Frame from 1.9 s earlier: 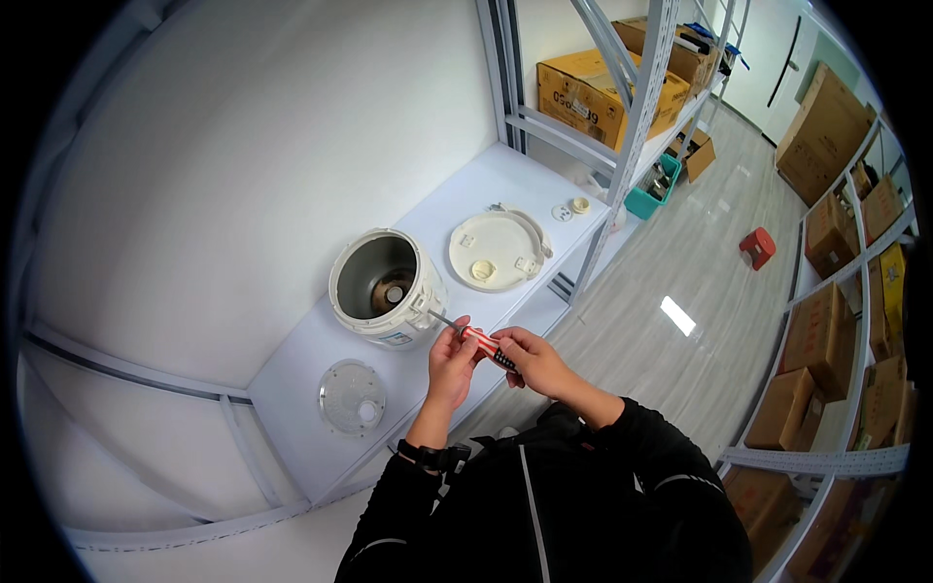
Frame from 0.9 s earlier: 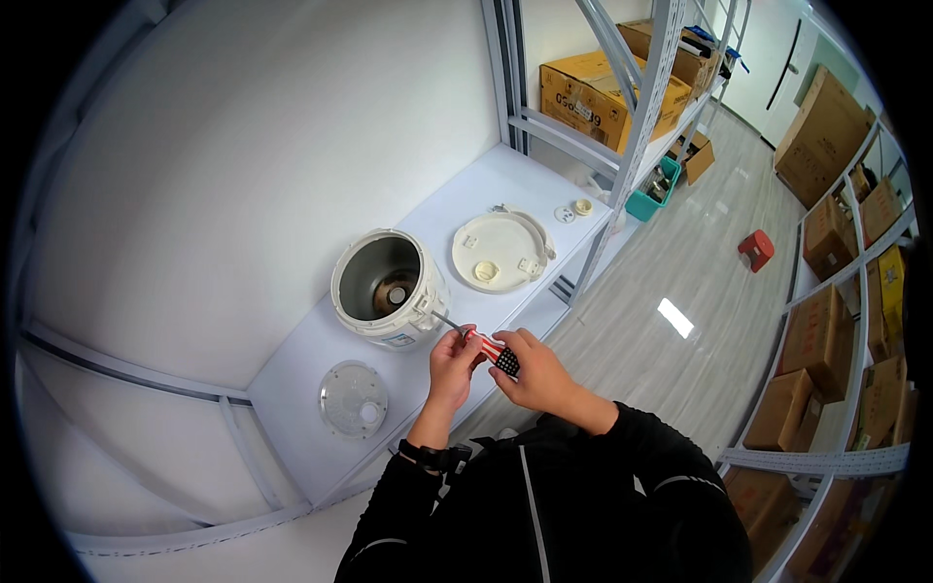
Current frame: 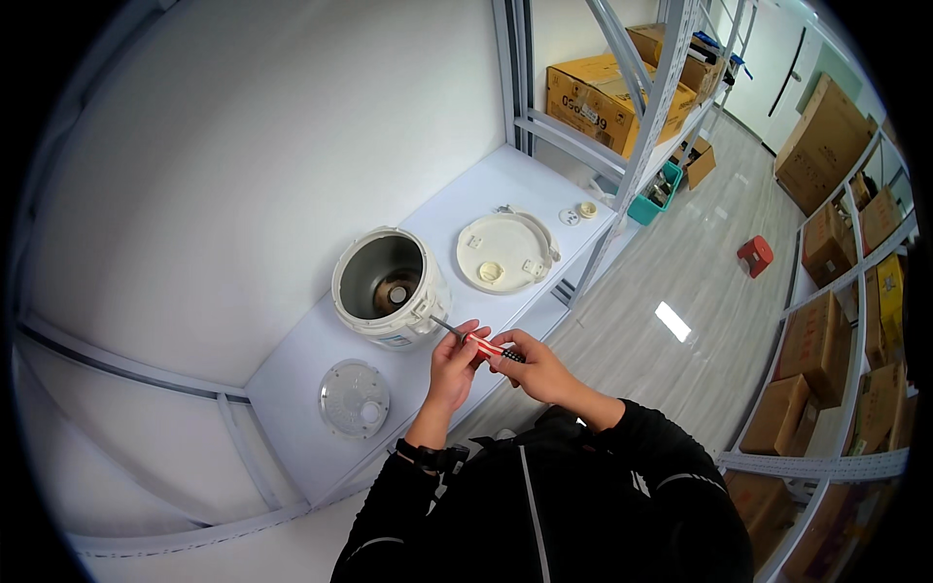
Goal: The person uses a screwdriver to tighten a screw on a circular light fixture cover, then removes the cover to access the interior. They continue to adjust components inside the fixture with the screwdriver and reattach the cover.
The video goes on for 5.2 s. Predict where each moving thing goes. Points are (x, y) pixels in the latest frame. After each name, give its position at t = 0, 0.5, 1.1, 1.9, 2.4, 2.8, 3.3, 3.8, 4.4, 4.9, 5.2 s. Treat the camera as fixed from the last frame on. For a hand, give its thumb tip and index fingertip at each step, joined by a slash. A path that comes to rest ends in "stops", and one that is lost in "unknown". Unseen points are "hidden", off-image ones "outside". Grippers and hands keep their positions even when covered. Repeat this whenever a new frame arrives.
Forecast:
red and white flag-pattern screwdriver: (480, 344) (476, 350) (513, 323) (455, 245) (417, 272) (428, 277) (438, 265) (381, 338) (371, 382) (366, 393) (368, 393)
white round cooker body: (389, 287) (389, 287) (389, 287) (397, 307) (395, 322) (394, 315) (389, 309) stops
left hand: (471, 340)/(474, 323) (469, 346)/(471, 330) (449, 336)/(440, 323) (415, 356)/(411, 337) (393, 369)/(355, 358) (379, 366)/(343, 355) (356, 411)/(337, 415) (356, 431)/(341, 437) (344, 422)/(332, 422) (347, 426)/(343, 424) (345, 426)/(342, 424)
right hand: (490, 361)/(492, 348) (482, 374)/(485, 347) (514, 345)/(519, 333) (457, 262)/(455, 255) (420, 284)/(422, 269) (430, 286)/(424, 271) (437, 279)/(434, 267) (385, 354)/(373, 342) (374, 394)/(367, 382) (372, 406)/(366, 394) (374, 407)/(370, 395)

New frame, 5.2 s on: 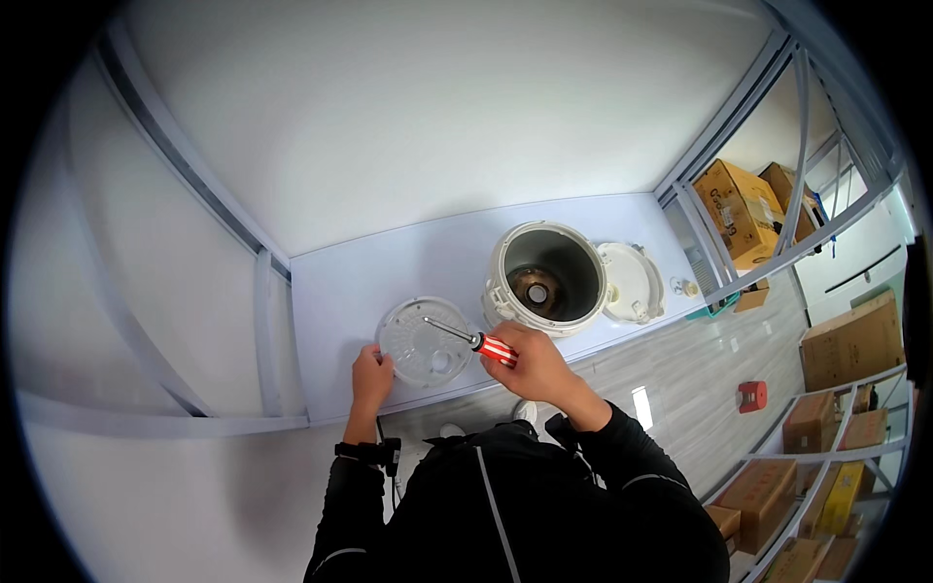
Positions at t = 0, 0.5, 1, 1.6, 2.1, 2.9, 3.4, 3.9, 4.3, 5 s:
red and white flag-pattern screwdriver: (487, 345) (507, 328) (537, 293) (549, 267) (597, 253) (597, 254) (596, 261) (601, 266) stops
round silver metal cover with a hole: (424, 341) (425, 317) (419, 303) (466, 283) (536, 274) (548, 281) stops
left hand: (387, 354)/(381, 349) (381, 338)/(373, 331) (373, 329)/(363, 324) (401, 317)/(388, 309) (478, 300)/(461, 289) (498, 308)/(475, 286) (491, 301)/(470, 278) (485, 292)/(471, 272) stops
right hand: (487, 362)/(487, 349) (500, 346)/(502, 327) (528, 314)/(529, 291) (541, 289)/(541, 274) (583, 276)/(586, 266) (590, 275)/(593, 266) (591, 285)/(593, 273) (593, 290)/(595, 275) stops

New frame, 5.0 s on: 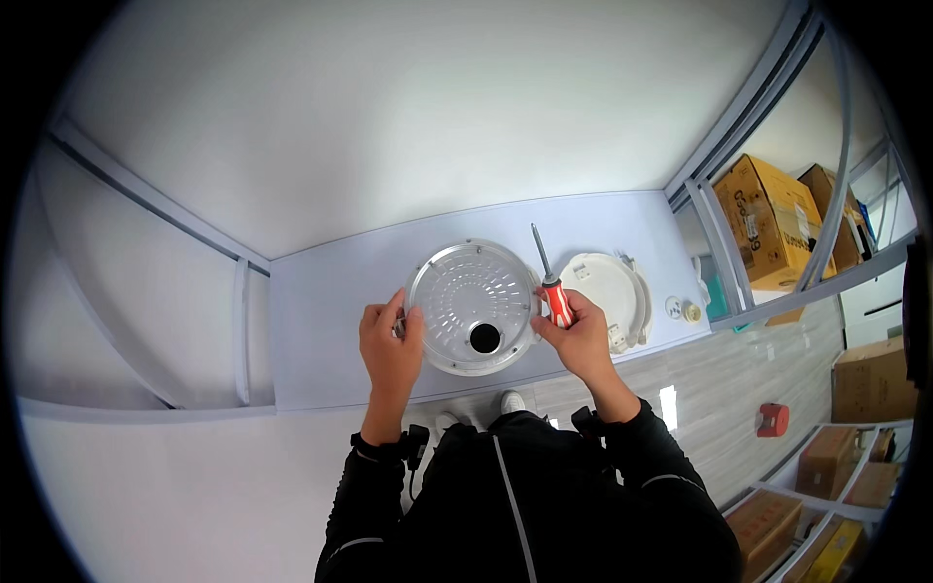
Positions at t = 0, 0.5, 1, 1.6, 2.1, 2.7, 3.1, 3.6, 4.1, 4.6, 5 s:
red and white flag-pattern screwdriver: (554, 294) (553, 293) (552, 294) (559, 289) (580, 288) (552, 293) (518, 321) (511, 325) (518, 326) (514, 332) (527, 338)
left hand: (414, 313)/(403, 293) (417, 317)/(405, 296) (416, 317)/(408, 299) (424, 321)/(417, 300) (424, 342)/(424, 333) (468, 339)/(465, 336) (413, 320)/(414, 313) (418, 323)/(426, 312) (427, 329)/(435, 318) (420, 338)/(430, 330) (451, 359)/(452, 349)
right hand: (534, 320)/(540, 297) (535, 320)/(540, 291) (535, 321)/(539, 297) (540, 312)/(545, 289) (566, 304)/(571, 288) (539, 309)/(539, 289) (533, 334)/(525, 303) (529, 337)/(518, 313) (540, 342)/(526, 316) (547, 352)/(551, 318) (565, 321)/(580, 298)

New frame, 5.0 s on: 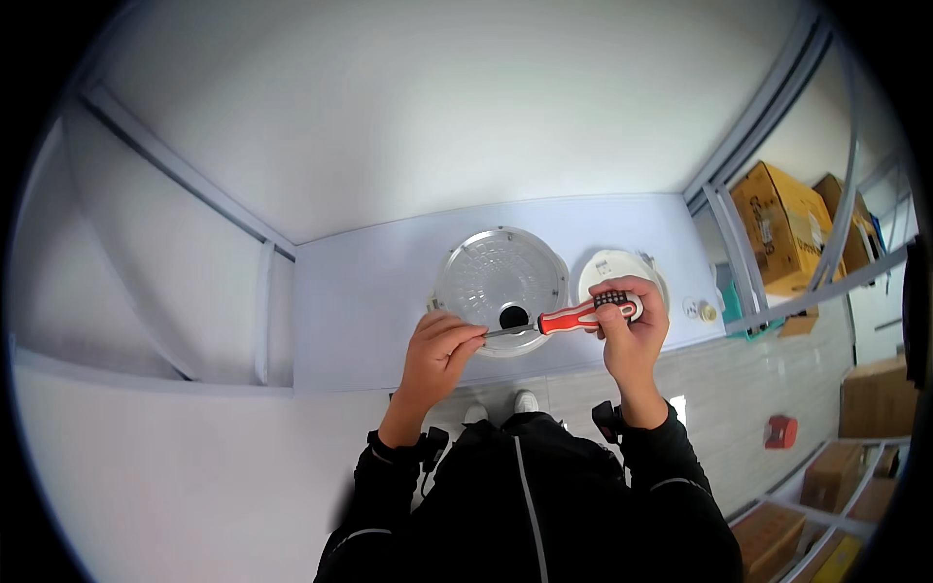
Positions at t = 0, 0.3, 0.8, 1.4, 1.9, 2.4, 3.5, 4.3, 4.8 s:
red and white flag-pattern screwdriver: (555, 322) (549, 338) (527, 337) (520, 325) (508, 325) (511, 315) (503, 313) (502, 307) (506, 316)
right hand: (593, 305)/(607, 284) (568, 328)/(598, 310) (516, 333)/(556, 315) (493, 336)/(513, 302) (465, 343)/(496, 293) (484, 317)/(489, 267) (464, 333)/(467, 277) (465, 331)/(478, 281) (473, 334)/(473, 282)

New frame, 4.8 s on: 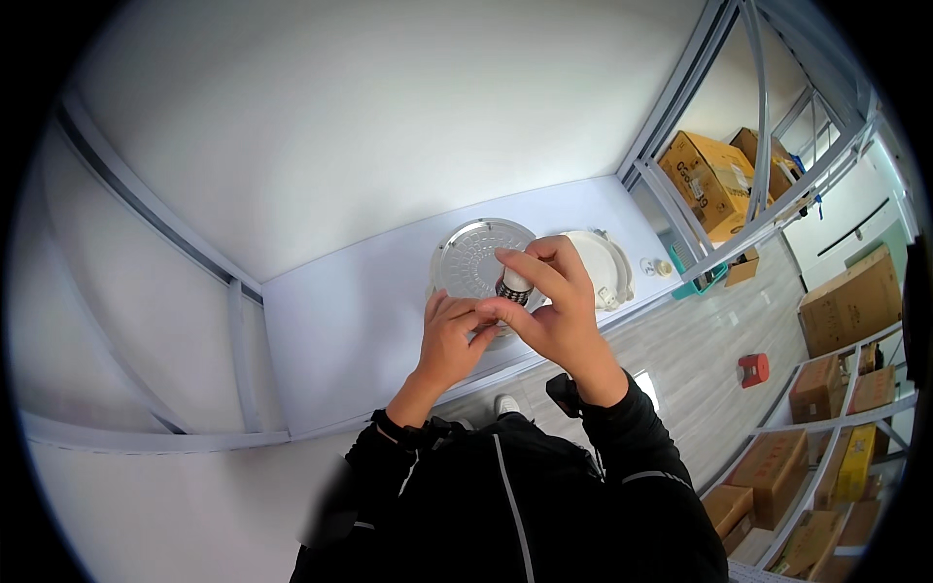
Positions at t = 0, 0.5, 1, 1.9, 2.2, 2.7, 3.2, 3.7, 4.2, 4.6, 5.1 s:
red and white flag-pattern screwdriver: (512, 290) (507, 290) (516, 287) (584, 275) (540, 307) (552, 304) (576, 300) (572, 297) (562, 288) (546, 280) (521, 288)
left hand: (494, 329)/(492, 320) (494, 330)/(492, 317) (495, 330)/(490, 321) (461, 331)/(461, 324) (438, 322)/(437, 314) (487, 313)/(484, 312) (489, 312)/(489, 309) (498, 321)/(496, 310) (494, 321)/(489, 314) (494, 325)/(487, 315) (493, 332)/(488, 311)
right hand: (499, 302)/(497, 251) (491, 304)/(501, 241) (493, 305)/(510, 241) (566, 279)/(574, 248) (537, 316)/(530, 290) (538, 313)/(535, 293) (591, 291)/(597, 255) (616, 298)/(603, 255) (606, 289)/(595, 243) (562, 277)/(586, 211) (531, 295)/(539, 222)

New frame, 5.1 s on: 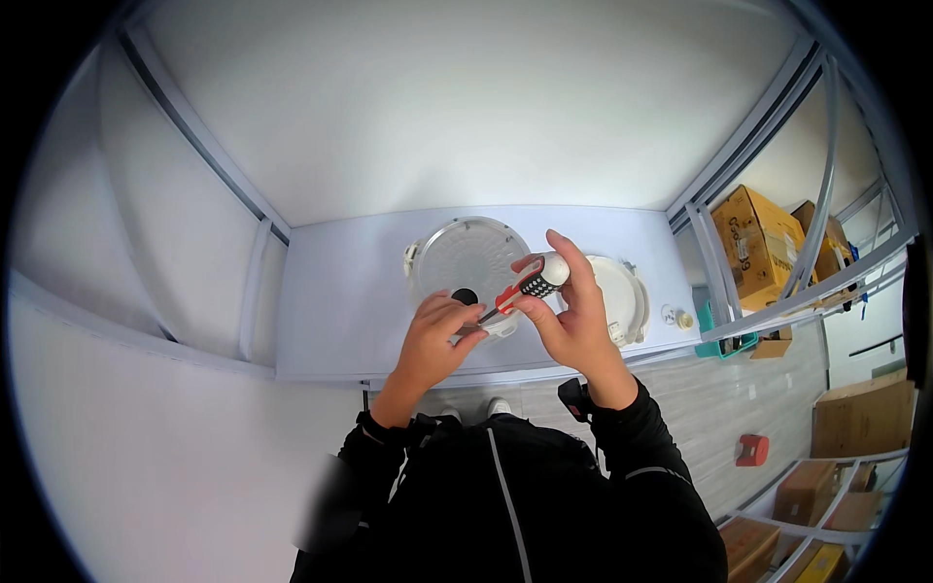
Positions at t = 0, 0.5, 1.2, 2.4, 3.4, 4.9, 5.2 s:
red and white flag-pattern screwdriver: (513, 296) (508, 294) (501, 293) (502, 300) (507, 301) (507, 321) (506, 316)
left hand: (482, 332)/(480, 310) (482, 332)/(481, 312) (482, 329)/(479, 317) (483, 329)/(480, 318) (487, 331)/(487, 315) (441, 324)/(445, 303) (464, 327)/(465, 320)
right hand: (514, 304)/(541, 233) (502, 302)/(524, 233) (486, 314)/(505, 245) (483, 305)/(505, 248) (477, 312)/(513, 244) (500, 329)/(497, 301) (495, 324)/(495, 300)

